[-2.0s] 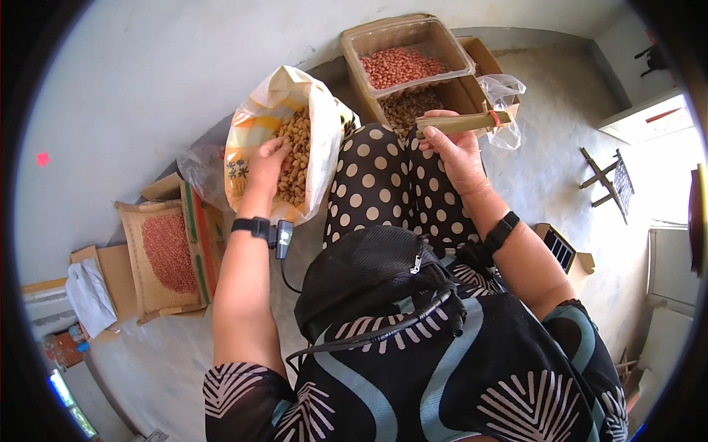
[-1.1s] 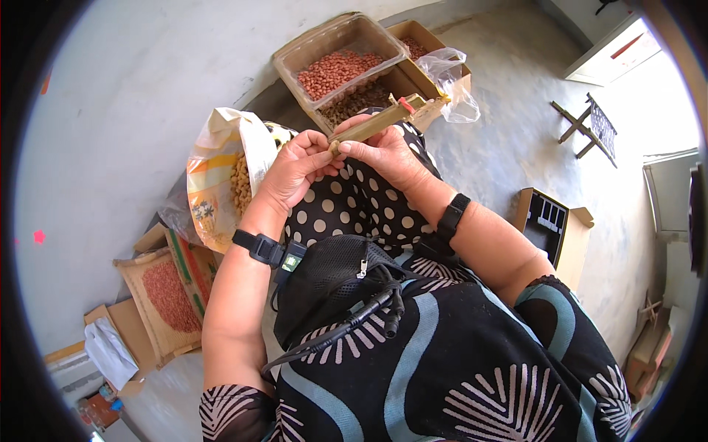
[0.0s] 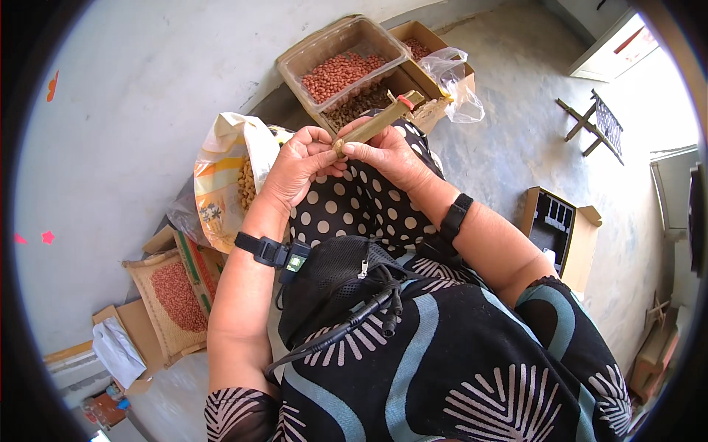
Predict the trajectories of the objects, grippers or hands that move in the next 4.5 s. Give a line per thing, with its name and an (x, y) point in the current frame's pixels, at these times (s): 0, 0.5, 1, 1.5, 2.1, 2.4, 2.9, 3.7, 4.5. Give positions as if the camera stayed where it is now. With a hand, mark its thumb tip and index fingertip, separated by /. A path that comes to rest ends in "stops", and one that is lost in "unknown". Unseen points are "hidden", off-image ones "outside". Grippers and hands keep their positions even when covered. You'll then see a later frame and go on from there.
bamboo peanut cracker with red band: (379, 122) (382, 121) (381, 122) (388, 124) (392, 123) (393, 125) (397, 123) (404, 121) (405, 115)
peanut in shell: (338, 146) (344, 147) (344, 145) (345, 144) (347, 142) (348, 141) (350, 138) (352, 135) (358, 135)
left hand: (337, 148)/(332, 140) (341, 149)/(339, 139) (344, 138)/(342, 142) (338, 138)/(338, 134) (341, 140)/(341, 134) (348, 136)/(343, 139) (343, 137)/(341, 134) (347, 137)/(349, 133) (352, 127)/(355, 136)
right hand: (344, 147)/(341, 138) (350, 147)/(348, 142) (346, 153)/(347, 141) (349, 150)/(349, 135) (353, 147)/(354, 130) (350, 155)/(352, 138) (357, 148)/(357, 127) (361, 142)/(363, 121) (363, 139)/(365, 125)

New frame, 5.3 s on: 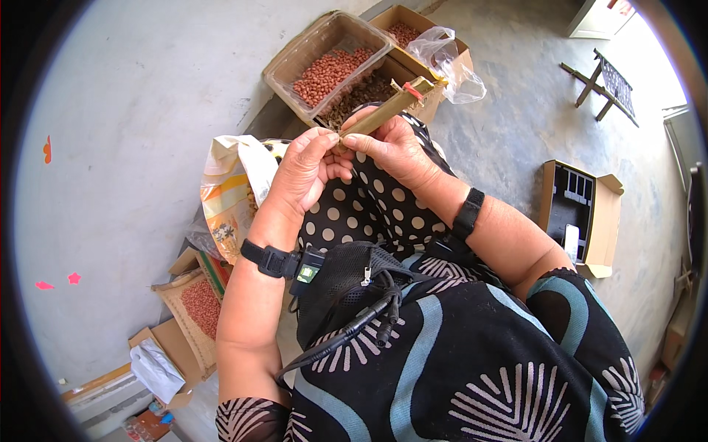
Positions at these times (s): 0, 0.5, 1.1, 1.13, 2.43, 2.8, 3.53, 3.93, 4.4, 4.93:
bamboo peanut cracker with red band: (386, 110) (385, 110) (391, 107) (391, 106) (414, 98) (389, 103) (378, 109) stops
peanut in shell: (340, 145) (338, 148) (350, 133) (350, 132) hidden hidden hidden hidden hidden hidden
left hand: (332, 133)/(341, 140) (330, 136)/(341, 142) (335, 143)/(346, 132) (336, 143)/(347, 132) (234, 118)/(249, 112) (247, 209)/(251, 207) (302, 231)/(295, 231) (300, 220)/(300, 221) (260, 195)/(256, 188) (277, 195)/(279, 181)
right hand: (347, 142)/(348, 129) (346, 142)/(346, 131) (372, 115)/(357, 112) (374, 114)/(359, 111) (392, 102)/(382, 93) (368, 113)/(360, 104) (359, 120)/(353, 112) stops

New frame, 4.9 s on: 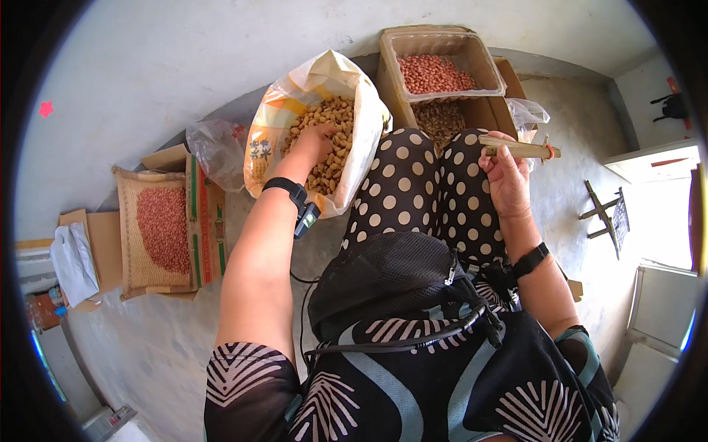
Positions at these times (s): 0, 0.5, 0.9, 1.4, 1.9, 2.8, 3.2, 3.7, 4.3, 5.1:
peanut in shell: hidden hidden hidden (302, 128) (408, 125) (473, 150) (479, 150) (485, 152) (480, 148) (460, 147)
left hand: (327, 146)/(334, 134) (330, 143)/(330, 140) (332, 143)/(330, 140) (299, 131)/(300, 130) (399, 123)/(404, 121) (472, 156)/(470, 147) (475, 157)/(474, 147) (482, 152)/(480, 147) (469, 144)/(473, 140) (453, 144)/(461, 139)
right hand: (503, 145)/(491, 132) (498, 146)/(487, 132) (494, 150)/(486, 135) (487, 148)/(480, 135) (480, 156)/(476, 140) (491, 158)/(482, 146) (495, 157)/(485, 145) (498, 155)/(489, 146) (494, 151)/(488, 144) (490, 144)/(487, 135)

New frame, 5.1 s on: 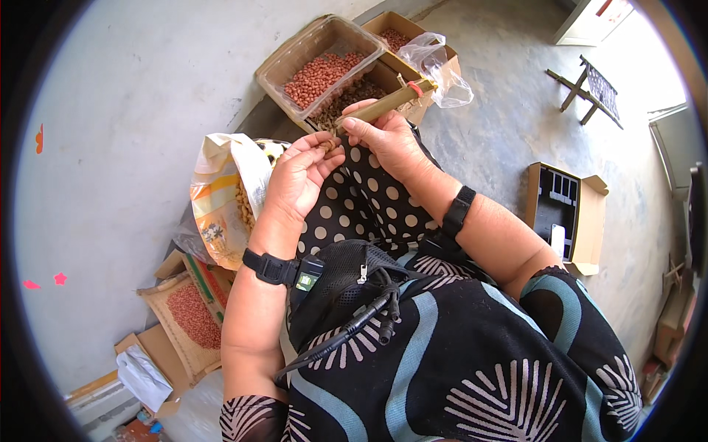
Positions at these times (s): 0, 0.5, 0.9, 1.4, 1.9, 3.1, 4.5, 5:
peanut in shell: (331, 143) (311, 147) (316, 147) (318, 140) (317, 127) (315, 149) (308, 106) (308, 115)
left hand: (321, 146)/(329, 135) (297, 137)/(310, 134) (301, 136)/(314, 133) (312, 138)/(319, 127) (307, 119)/(318, 110) (313, 151)/(323, 130) (313, 107)/(312, 96) (314, 114)/(318, 108)

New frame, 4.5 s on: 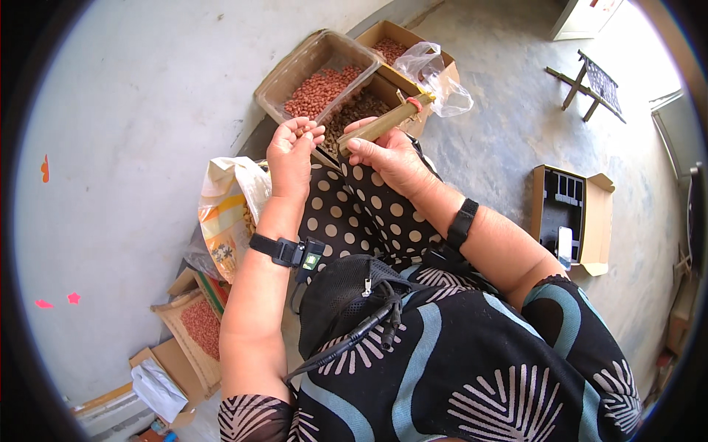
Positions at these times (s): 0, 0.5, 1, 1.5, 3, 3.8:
bamboo peanut cracker with red band: (385, 122) (385, 123) (385, 121) (385, 120) (405, 113) (390, 120)
peanut in shell: (304, 130) (305, 139) (306, 149) (309, 147) hidden hidden
left hand: (309, 131)/(308, 120) (310, 139)/(314, 132) (293, 143)/(310, 128) (280, 132)/(312, 126) (306, 40)/(313, 41) (249, 233)/(250, 228)
right hand: (351, 142)/(348, 131) (353, 142)/(350, 130) (353, 141)/(351, 129) (353, 140)/(351, 128) (372, 128)/(369, 117) (362, 140)/(357, 129)

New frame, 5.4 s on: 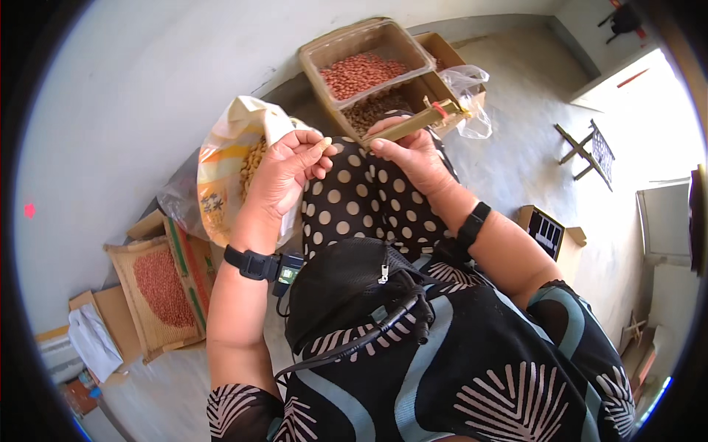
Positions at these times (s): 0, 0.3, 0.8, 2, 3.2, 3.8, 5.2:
bamboo peanut cracker with red band: (407, 126) (432, 129) (433, 126) (432, 127) (431, 129) (430, 132) (461, 122)
peanut in shell: (326, 143) (372, 142) (385, 140) (389, 145) hidden (380, 165) (373, 135)
left hand: (315, 146)/(318, 137) (367, 147)/(369, 139) (379, 144)/(376, 137) (382, 145)/(378, 138) (390, 140)/(391, 141) (379, 157)/(391, 146) (370, 128)/(381, 123)
right hand: (374, 145)/(373, 132) (398, 142)/(393, 127) (398, 141)/(395, 128) (400, 146)/(396, 132) (397, 153)/(394, 137) (393, 159)/(390, 139) (433, 130)/(426, 115)

